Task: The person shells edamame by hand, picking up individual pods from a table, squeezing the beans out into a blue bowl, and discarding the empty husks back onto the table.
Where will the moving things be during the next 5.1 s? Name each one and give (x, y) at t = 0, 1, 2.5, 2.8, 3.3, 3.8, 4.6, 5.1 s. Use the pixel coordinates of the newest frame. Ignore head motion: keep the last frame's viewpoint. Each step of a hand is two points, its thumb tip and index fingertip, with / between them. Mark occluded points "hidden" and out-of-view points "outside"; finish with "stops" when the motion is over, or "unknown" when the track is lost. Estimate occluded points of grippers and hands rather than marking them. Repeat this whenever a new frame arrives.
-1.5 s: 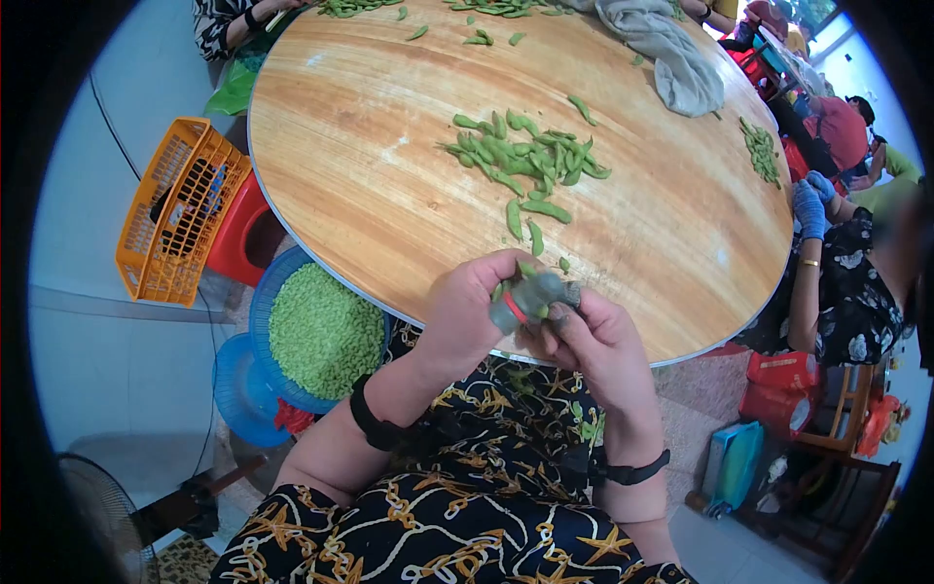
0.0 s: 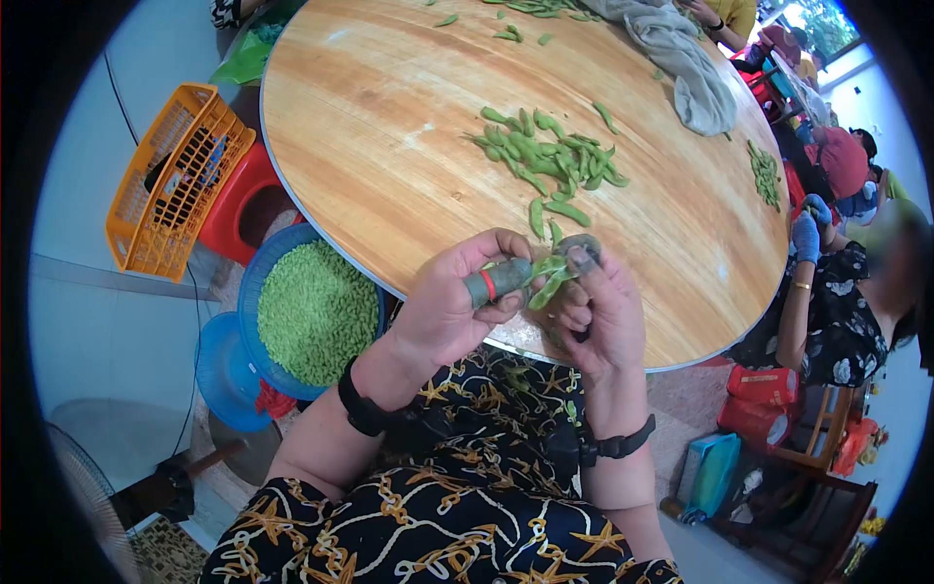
small dark shelling blade: (581, 330) (591, 344) hidden hidden (606, 281) (593, 349) (609, 308) (617, 284)
green edamame pod: (555, 232) (566, 275) (553, 288) (577, 349) hidden hidden hidden hidden
green edamame pod: (568, 212) (568, 212) (568, 212) (568, 212) (555, 252) (552, 268) (562, 260) (572, 274)
handful of shelled green beans: hidden (509, 270) (512, 275) (475, 241) (512, 268) (508, 274) (530, 268) (536, 279)
left hand: (515, 270)/(526, 253) (559, 269)/(564, 260) (542, 279)/(555, 262) (503, 238)/(510, 231) (546, 261)/(555, 243) (550, 271)/(548, 266) (570, 288)/(564, 257) (572, 287)/(585, 249)
right hand: (575, 253)/(564, 258) (578, 288)/(564, 302) (573, 271)/(563, 270) (594, 290)/(586, 288) (571, 272)/(578, 262) (582, 298)/(569, 331) (586, 288)/(573, 302) (589, 275)/(584, 271)

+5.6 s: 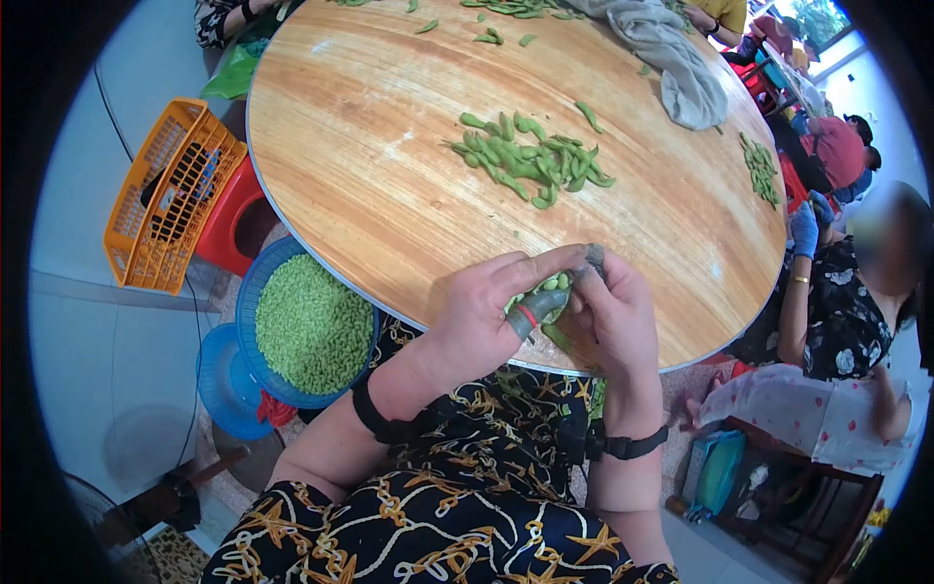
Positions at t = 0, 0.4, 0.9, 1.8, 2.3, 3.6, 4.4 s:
small dark shelling blade: (595, 314) (592, 335) hidden hidden hidden hidden hidden
green edamame pod: hidden hidden hidden hidden hidden (535, 321) (534, 360)
handful of shelled green beans: (537, 291) (533, 298) (505, 310) (291, 292) hidden hidden hidden
left hand: (554, 298)/(578, 255) (554, 301)/(563, 276) (521, 275)/(535, 280) (310, 295)/(308, 279) (368, 289)/(366, 259) (546, 325)/(540, 314) (522, 325)/(533, 293)
right hand: (576, 262)/(564, 271) (580, 259)/(574, 274) (562, 250)/(557, 265) (559, 226)/(571, 217) (545, 235)/(546, 235) (548, 333)/(534, 343) (552, 311)/(561, 317)

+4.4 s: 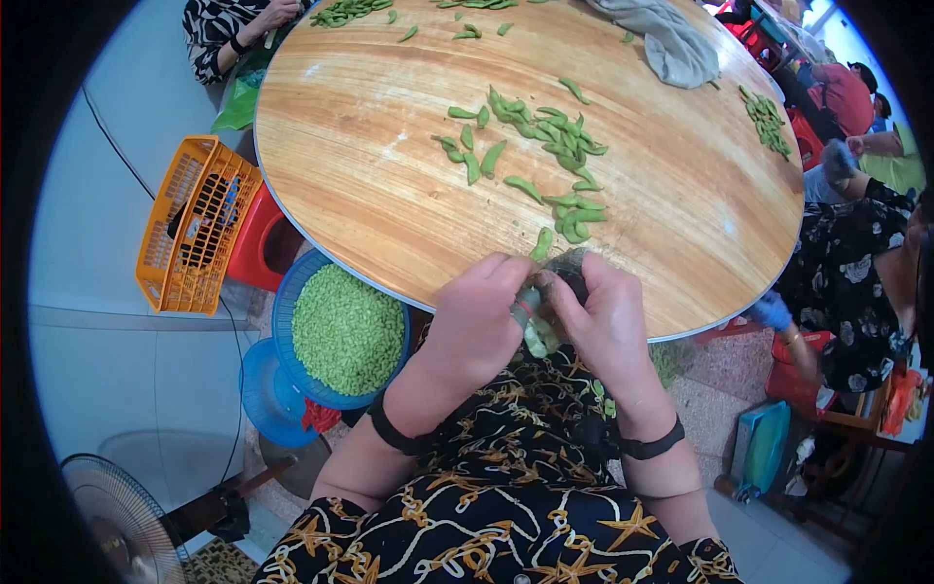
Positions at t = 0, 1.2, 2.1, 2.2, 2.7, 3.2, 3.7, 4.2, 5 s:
small dark shelling blade: hidden hidden (568, 329) (563, 333) (585, 332) hidden hidden hidden (595, 317)
green edamame pod: (541, 244) (535, 239) (530, 270) (527, 301) (543, 266) hidden hidden hidden hidden
green edamame pod: (569, 231) (569, 231) (569, 231) (569, 231) (569, 231) (574, 230) (563, 308) hidden hidden
green edamame pod: hidden hidden hidden hidden hidden hidden (584, 212) (570, 213) (563, 268)
left hand: (522, 297)/(527, 264) (462, 225)/(477, 209) (523, 261)/(529, 254) (515, 275)/(525, 272) (542, 285)/(540, 251) (531, 261)/(544, 246) (544, 297)/(555, 277) (505, 254)/(511, 223) (553, 273)/(558, 255)
right hand: (549, 280)/(561, 286) (562, 248)/(559, 237) (550, 282)/(535, 302) (547, 294)/(531, 309) (567, 282)/(555, 297) (589, 245)/(600, 233) (577, 282)/(570, 290) (587, 238)/(597, 236) (581, 278)/(564, 296)

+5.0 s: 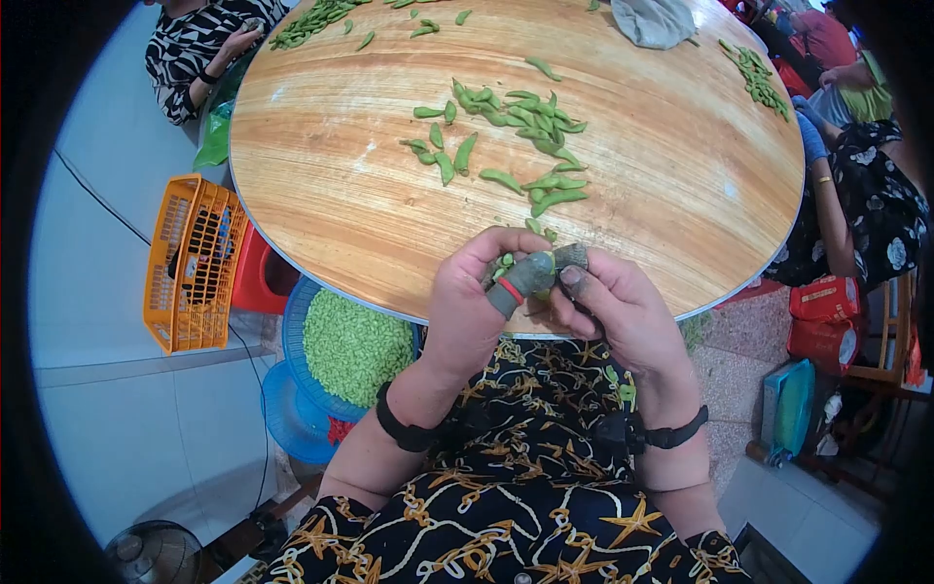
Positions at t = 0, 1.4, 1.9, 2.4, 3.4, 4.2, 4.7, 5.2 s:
small dark shelling blade: (588, 314) (615, 229) (581, 325) (590, 304) (608, 260) (563, 338) (571, 291) (578, 246)
green edamame pod: (560, 199) (565, 204) (532, 272) (519, 267) hidden hidden hidden hidden
green edamame pod: hidden hidden (554, 208) (554, 208) (573, 278) (508, 274) (515, 231) (527, 231)
handful of shelled green beans: (502, 267) (492, 274) (483, 266) (495, 279) (494, 286) (474, 279) (493, 263) (511, 267)
left hand: (538, 271)/(541, 251) (523, 267)/(537, 237) (523, 261)/(521, 260) (532, 271)/(532, 268) (530, 286)/(537, 263) (517, 273)/(502, 271) (540, 259)/(527, 239) (541, 261)/(537, 216)
right hand: (568, 273)/(552, 294) (577, 222)/(573, 205) (563, 275)/(549, 310) (545, 280)/(532, 296) (575, 253)/(579, 265) (536, 290)/(521, 311) (549, 264)/(555, 272) (544, 247)/(551, 235)

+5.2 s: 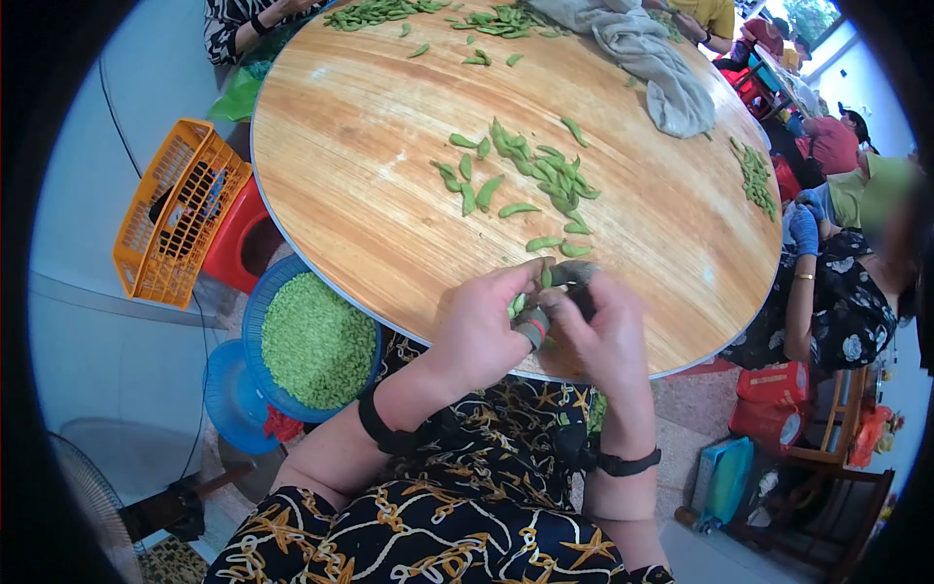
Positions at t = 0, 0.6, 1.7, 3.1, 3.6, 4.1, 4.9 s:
small dark shelling blade: (581, 299) (567, 301) (598, 296) hidden hidden hidden (552, 357)
green edamame pod: (546, 277) (531, 302) hidden hidden hidden hidden hidden
green edamame pod: (544, 244) (544, 244) (553, 270) (511, 359) stops
green edamame pod: (575, 250) (575, 250) (575, 250) (575, 250) (539, 331) (530, 323) (530, 322)
handful of shelled green beans: (515, 305) hidden (478, 282) hidden (500, 299) (490, 294) (484, 296)
left hand: (543, 306)/(549, 266) (532, 282)/(550, 260) (513, 292)/(524, 275) (490, 274)/(508, 258) (529, 304)/(546, 288) (534, 304)/(533, 292) (520, 304)/(519, 293)
right hand: (553, 294)/(559, 285) (545, 291)/(550, 278) (571, 280)/(576, 275) (578, 288)/(591, 280) (558, 322)/(547, 321) (545, 310)/(538, 334) (546, 310)/(523, 326)

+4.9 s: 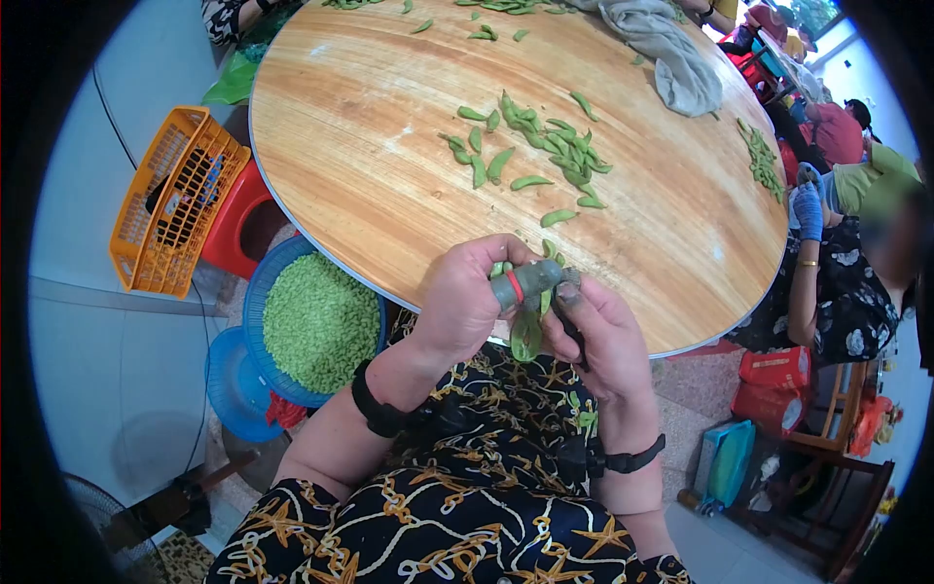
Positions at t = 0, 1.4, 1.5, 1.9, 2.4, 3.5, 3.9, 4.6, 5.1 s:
small dark shelling blade: (572, 331) hidden hidden hidden hidden hidden hidden hidden (586, 272)
green edamame pod: (558, 216) (558, 216) (558, 216) (565, 219) (550, 282) (558, 260) hidden hidden hidden
green edamame pod: (591, 201) (591, 201) (591, 201) (591, 201) (591, 201) (591, 201) (591, 201) (594, 197) (561, 259)
handful of shelled green beans: (501, 269) (506, 269) (498, 262) (498, 278) (503, 264) (520, 269) hidden hidden hidden
left hand: (539, 277)/(537, 265) (545, 284)/(545, 271) (531, 268)/(536, 253) (523, 284)/(530, 266) (536, 262)/(541, 253) (549, 267)/(561, 229) (543, 307)/(570, 274) (317, 312)/(313, 291) (522, 282)/(542, 230)
right hand: (566, 283)/(542, 300) (558, 281)/(550, 306) (555, 268)/(554, 301) (564, 226)/(587, 239) (566, 284)/(554, 314) (585, 261)/(576, 265) (580, 272)/(573, 285) (591, 203)/(619, 208) (571, 280)/(583, 280)

